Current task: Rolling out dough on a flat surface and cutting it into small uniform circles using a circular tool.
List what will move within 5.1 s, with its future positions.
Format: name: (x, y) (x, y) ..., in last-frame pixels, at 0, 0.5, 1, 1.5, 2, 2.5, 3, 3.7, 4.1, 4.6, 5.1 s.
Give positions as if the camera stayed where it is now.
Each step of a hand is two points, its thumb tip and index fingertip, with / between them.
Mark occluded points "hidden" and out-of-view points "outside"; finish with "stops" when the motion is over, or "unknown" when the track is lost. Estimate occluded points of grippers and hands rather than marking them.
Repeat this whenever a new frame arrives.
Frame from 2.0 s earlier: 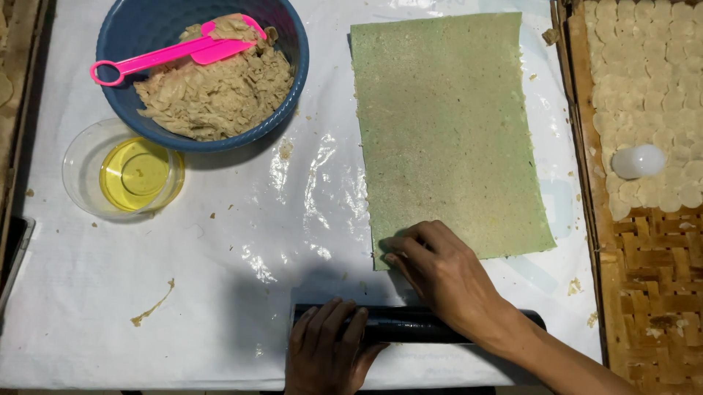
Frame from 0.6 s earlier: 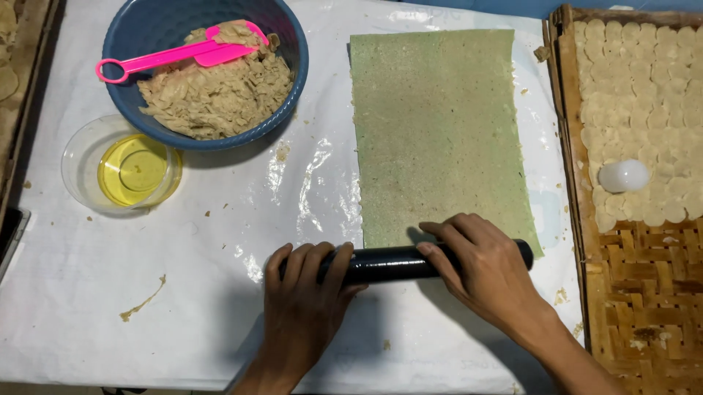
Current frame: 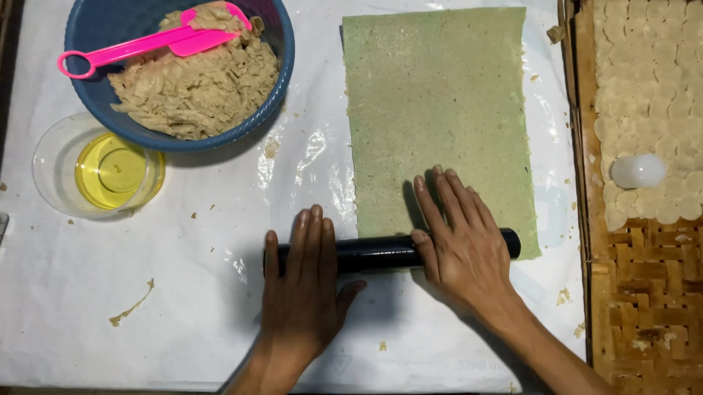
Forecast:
black rolling pin: (391, 252) (395, 299) (404, 279) (394, 206) (400, 270) (424, 289) (253, 283) (279, 209) (265, 192) (281, 186) (281, 186)
green sheet with rolled dough: (439, 134) (439, 134) (439, 134) (439, 134) (439, 134) (439, 134) (439, 134) (439, 134) (439, 134) (439, 134) (444, 156)
small white round cutter cup: (638, 171) (638, 171) (638, 171) (638, 171) (638, 171) (638, 171) (638, 171) (638, 171) (638, 171) (649, 178) (606, 105)
left hand: (368, 284)/(328, 223) (358, 339)/(332, 308) (363, 307)/(346, 273) (358, 182)/(328, 130) (368, 329)/(347, 279) (358, 328)/(351, 291) (199, 360)/(155, 339) (256, 295)/(209, 281) (247, 266)/(211, 255) (384, 255)/(347, 205) (364, 131)/(333, 102)
right hand: (412, 230)/(420, 178) (429, 342)/(445, 289) (441, 282)/(451, 244) (416, 162)/(428, 112) (428, 315)/(434, 265) (543, 294)/(544, 279) (428, 263)/(410, 268) (321, 232)/(303, 200) (187, 111)/(207, 101) (638, 190)/(675, 160) (604, 96)/(605, 105)

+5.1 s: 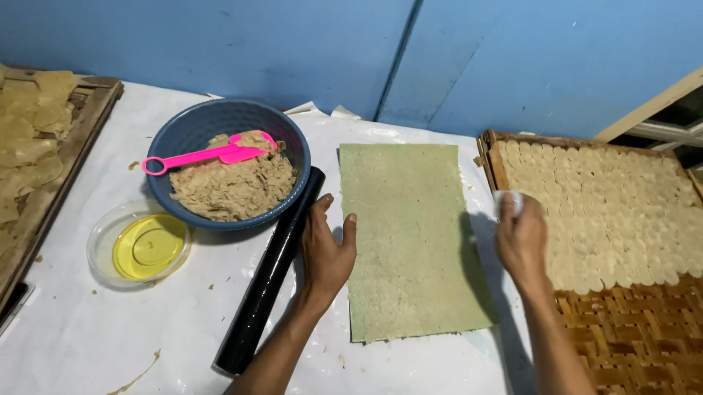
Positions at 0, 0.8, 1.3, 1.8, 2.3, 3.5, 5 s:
green sheet with rolled dough: (410, 238) (426, 286) stops
small white round cutter cup: (510, 203) (373, 215) (351, 227) (348, 228) (368, 221) (371, 220) (435, 205)
left hand: (352, 217)/(330, 198) (321, 223)/(341, 204) (329, 225)/(342, 222) (339, 230)/(340, 217) (331, 229)/(341, 221) stops
right hand: (506, 197)/(510, 203) (368, 213)/(375, 210) (346, 237)/(355, 212) (349, 236)/(357, 218) (366, 229)/(374, 208) (366, 230)/(377, 213) (429, 211)/(441, 196)

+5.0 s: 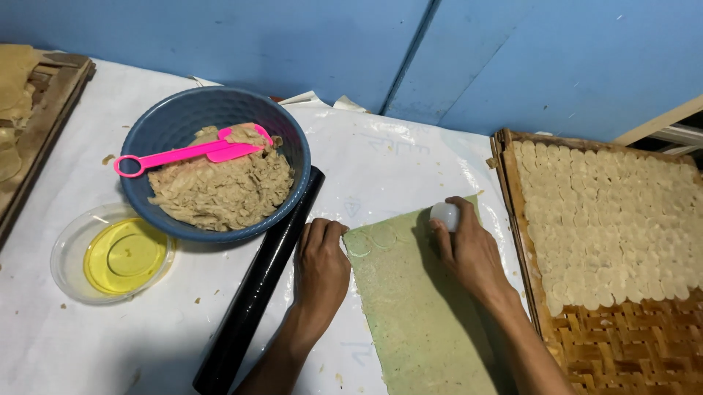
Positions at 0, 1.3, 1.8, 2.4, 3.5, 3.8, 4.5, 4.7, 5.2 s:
small white round cutter cup: (444, 216) (463, 214) (444, 207) (498, 205) (471, 202) (378, 272) (357, 261) (382, 256) (382, 253)
right hand: (438, 223)/(450, 205) (457, 223)/(467, 203) (438, 212)/(449, 205) (493, 203)/(498, 194) (465, 206)/(476, 196) (366, 283)/(380, 252) (348, 271)/(369, 245) (378, 267)/(385, 243) (371, 263)/(388, 242)

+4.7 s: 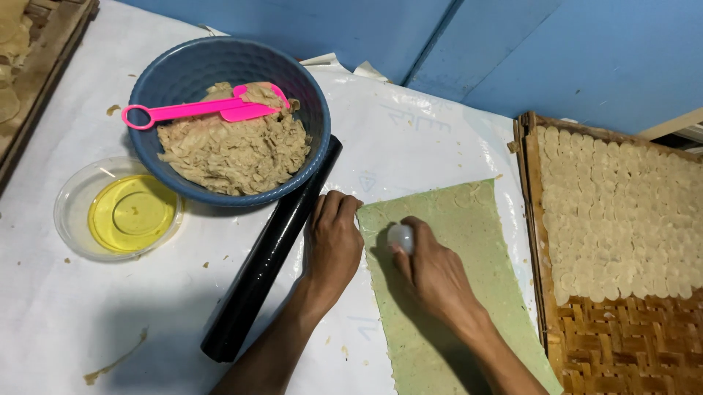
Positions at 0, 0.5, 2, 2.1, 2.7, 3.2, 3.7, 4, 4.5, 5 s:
small white round cutter cup: (400, 238) (399, 235) (425, 228) (436, 228) (450, 223) (464, 222) (472, 223) (471, 223) (514, 231) (494, 218)
right hand: (395, 249)/(403, 225) (388, 245)/(405, 224) (413, 234)/(429, 220) (430, 234)/(438, 220) (441, 229)/(456, 214) (459, 229)/(465, 218) (464, 230)/(475, 214) (466, 226)/(475, 215) (508, 232)/(521, 221) (483, 219)/(497, 216)

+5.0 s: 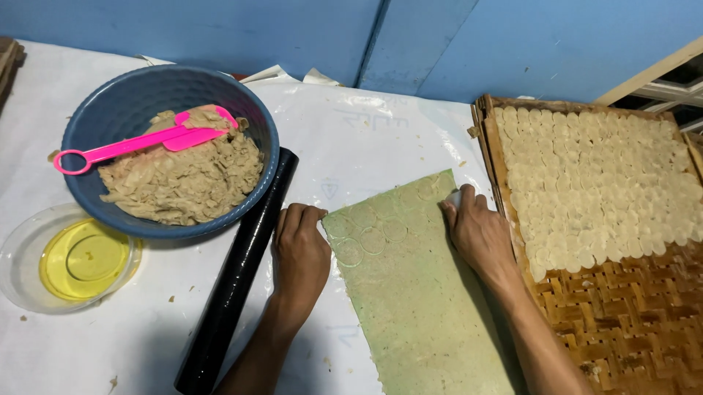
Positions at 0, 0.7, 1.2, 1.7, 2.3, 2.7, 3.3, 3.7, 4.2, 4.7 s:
small white round cutter cup: (456, 200) (424, 263) (387, 264) (354, 260) (385, 251) (378, 248) (418, 242) (407, 240) (431, 238) (432, 234)
left hand: (312, 222)/(326, 218) (306, 225)/(316, 208) (315, 239)/(315, 211) (321, 240)/(327, 196) (319, 241)/(329, 198) (319, 240)/(329, 198) (319, 235)/(332, 198) stops
right hand: (445, 203)/(459, 197) (421, 267)/(433, 247) (377, 273)/(397, 246) (344, 268)/(366, 243) (369, 261)/(389, 241) (365, 251)/(389, 244) (412, 251)/(425, 230) (395, 246)/(417, 233) (424, 246)/(433, 228) (425, 242)/(440, 226)

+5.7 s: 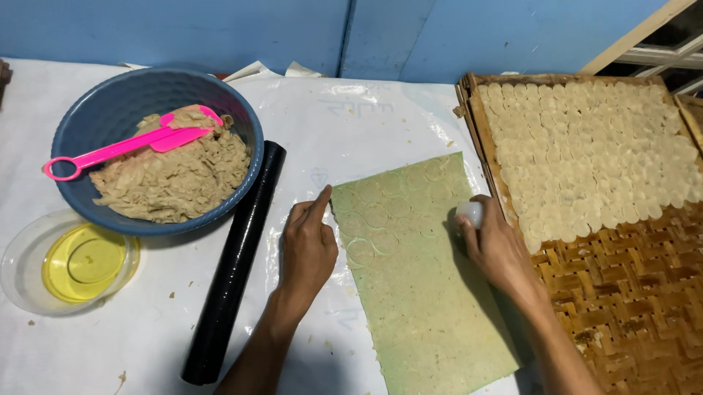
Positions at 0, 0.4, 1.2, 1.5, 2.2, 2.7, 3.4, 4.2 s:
small white round cutter cup: (469, 214) (447, 210) (478, 214) (467, 206) (473, 337) (491, 385) (354, 252) (383, 244)
left hand: (317, 228)/(328, 192) (318, 226)/(327, 189) (317, 226)/(327, 191) (316, 225)/(326, 190) (317, 230)/(325, 190) (315, 231)/(315, 185) stops
right hand: (461, 223)/(470, 208) (439, 214)/(453, 203) (471, 225)/(482, 207) (460, 208)/(477, 204) (473, 337)/(475, 326) (493, 383)/(491, 368) (346, 263)/(366, 237) (374, 255)/(387, 230)

